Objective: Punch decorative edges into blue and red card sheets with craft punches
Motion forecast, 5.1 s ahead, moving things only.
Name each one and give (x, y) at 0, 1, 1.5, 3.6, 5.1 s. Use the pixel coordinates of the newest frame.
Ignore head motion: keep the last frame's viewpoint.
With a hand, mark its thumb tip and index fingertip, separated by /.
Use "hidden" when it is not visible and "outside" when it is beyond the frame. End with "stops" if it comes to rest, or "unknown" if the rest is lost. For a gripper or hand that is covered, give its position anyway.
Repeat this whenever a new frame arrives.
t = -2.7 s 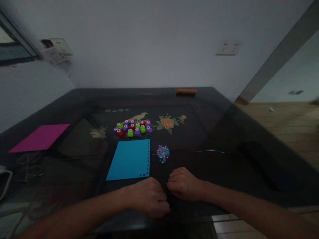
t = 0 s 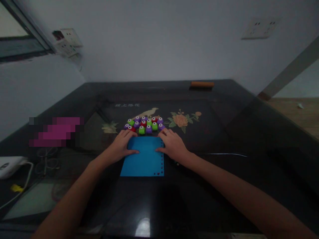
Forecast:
blue card sheet with punched edge: (144, 155) (145, 147) (172, 145) (166, 145) (173, 153)
left hand: (139, 151)/(138, 138) (134, 133)/(133, 131) (164, 147)/(162, 142) (163, 153)/(159, 144) (170, 166)/(167, 150)
right hand: (157, 150)/(158, 138) (160, 143)/(168, 145) (192, 143)/(192, 148) (193, 149)/(191, 152) (196, 145)/(195, 149)

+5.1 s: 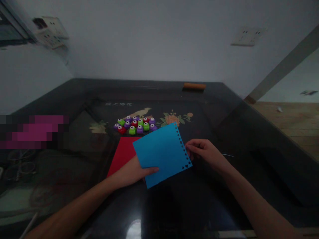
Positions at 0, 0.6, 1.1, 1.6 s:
blue card sheet with punched edge: (162, 154) (171, 164) (172, 169) (164, 153)
left hand: (159, 168)/(158, 151) (165, 182)/(165, 162) (165, 191)/(166, 161) (162, 173)/(159, 167)
right hand: (185, 146)/(184, 150) (159, 128)/(158, 128) unknown

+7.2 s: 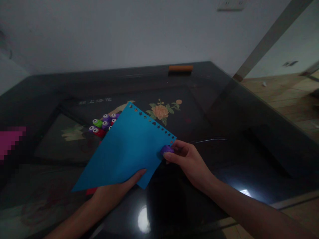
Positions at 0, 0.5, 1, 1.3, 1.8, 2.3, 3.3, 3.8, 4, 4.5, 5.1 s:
blue card sheet with punched edge: (128, 149) (129, 148) (130, 146) (130, 145) (128, 144) (116, 135) (115, 133) (118, 132) (119, 132) (134, 138) (151, 149)
purple craft punch: (167, 151) (167, 152) (166, 151) (165, 151) (164, 149) (164, 146) (162, 148) (164, 145) (165, 146) (183, 131) (199, 109)
right hand: (162, 156)/(163, 150) (163, 155)/(163, 150) (161, 154)/(161, 147) (159, 153)/(160, 149) (158, 154)/(161, 143) (167, 139)/(157, 142) (162, 145)/(155, 148) (162, 147)/(158, 141) (162, 151)/(159, 139) (177, 136)/(180, 125) (196, 110)/(196, 107)

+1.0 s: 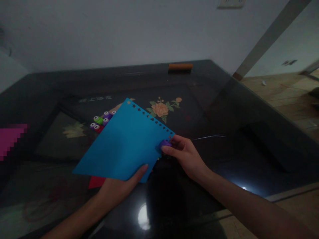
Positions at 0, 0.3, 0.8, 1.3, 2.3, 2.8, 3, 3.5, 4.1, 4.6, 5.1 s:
blue card sheet with punched edge: (130, 142) (131, 141) (128, 139) (116, 131) (116, 129) (119, 128) (120, 128) (134, 134) (151, 145) (157, 144) (155, 144)
purple craft punch: (165, 145) (164, 145) (163, 143) (164, 141) (162, 143) (164, 140) (165, 141) (182, 126) (198, 107) stops
right hand: (161, 148)/(161, 142) (159, 148)/(160, 144) (158, 148)/(161, 138) (167, 134)/(157, 138) (162, 140)/(155, 143) (162, 142)/(158, 136) (162, 146)/(159, 135) (176, 131)/(179, 121) (195, 107)/(195, 105) (197, 105)/(199, 99) (171, 139)/(171, 137)

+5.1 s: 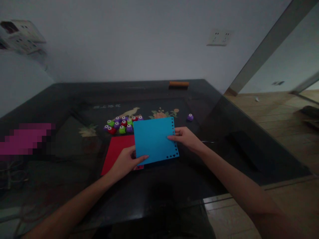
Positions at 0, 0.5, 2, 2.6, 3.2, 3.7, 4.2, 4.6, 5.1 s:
blue card sheet with punched edge: (156, 140) (182, 134) (193, 143) stops
left hand: (149, 154)/(147, 153) (150, 155)/(153, 155) (181, 171)/(188, 158) (183, 172)/(188, 158) (180, 164)/(189, 154) (119, 137)/(122, 135) (121, 138)/(124, 135) (121, 139)/(124, 135) (125, 146)/(125, 136)
right hand: (167, 137)/(167, 137) (190, 133)/(188, 132) (201, 142)/(198, 131) (201, 141)/(199, 131) (202, 140)/(200, 130) (202, 138)/(200, 129) (203, 120)/(203, 120) (142, 140)/(144, 132) (136, 147)/(139, 134)

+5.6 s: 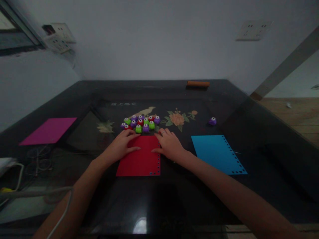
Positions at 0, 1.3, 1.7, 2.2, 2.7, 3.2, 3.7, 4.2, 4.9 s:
red card sheet with punched edge: (141, 155) (140, 155) (140, 149) (168, 141) (178, 136) (177, 133) (177, 133) (178, 134) (179, 136)
left hand: (141, 147)/(141, 136) (141, 145)/(141, 135) (131, 130)/(129, 118) (158, 143)/(154, 149) (169, 142)/(164, 153) (165, 142)/(161, 152) (165, 142)/(161, 152) (167, 142)/(162, 151) (168, 144)/(163, 153)
right hand: (152, 151)/(155, 136) (154, 143)/(156, 144) (154, 138)/(156, 140) (184, 130)/(182, 128) (196, 139)/(197, 145) (197, 138)/(195, 145) (198, 136)/(194, 143) (195, 141)/(194, 145) (193, 143)/(189, 145)

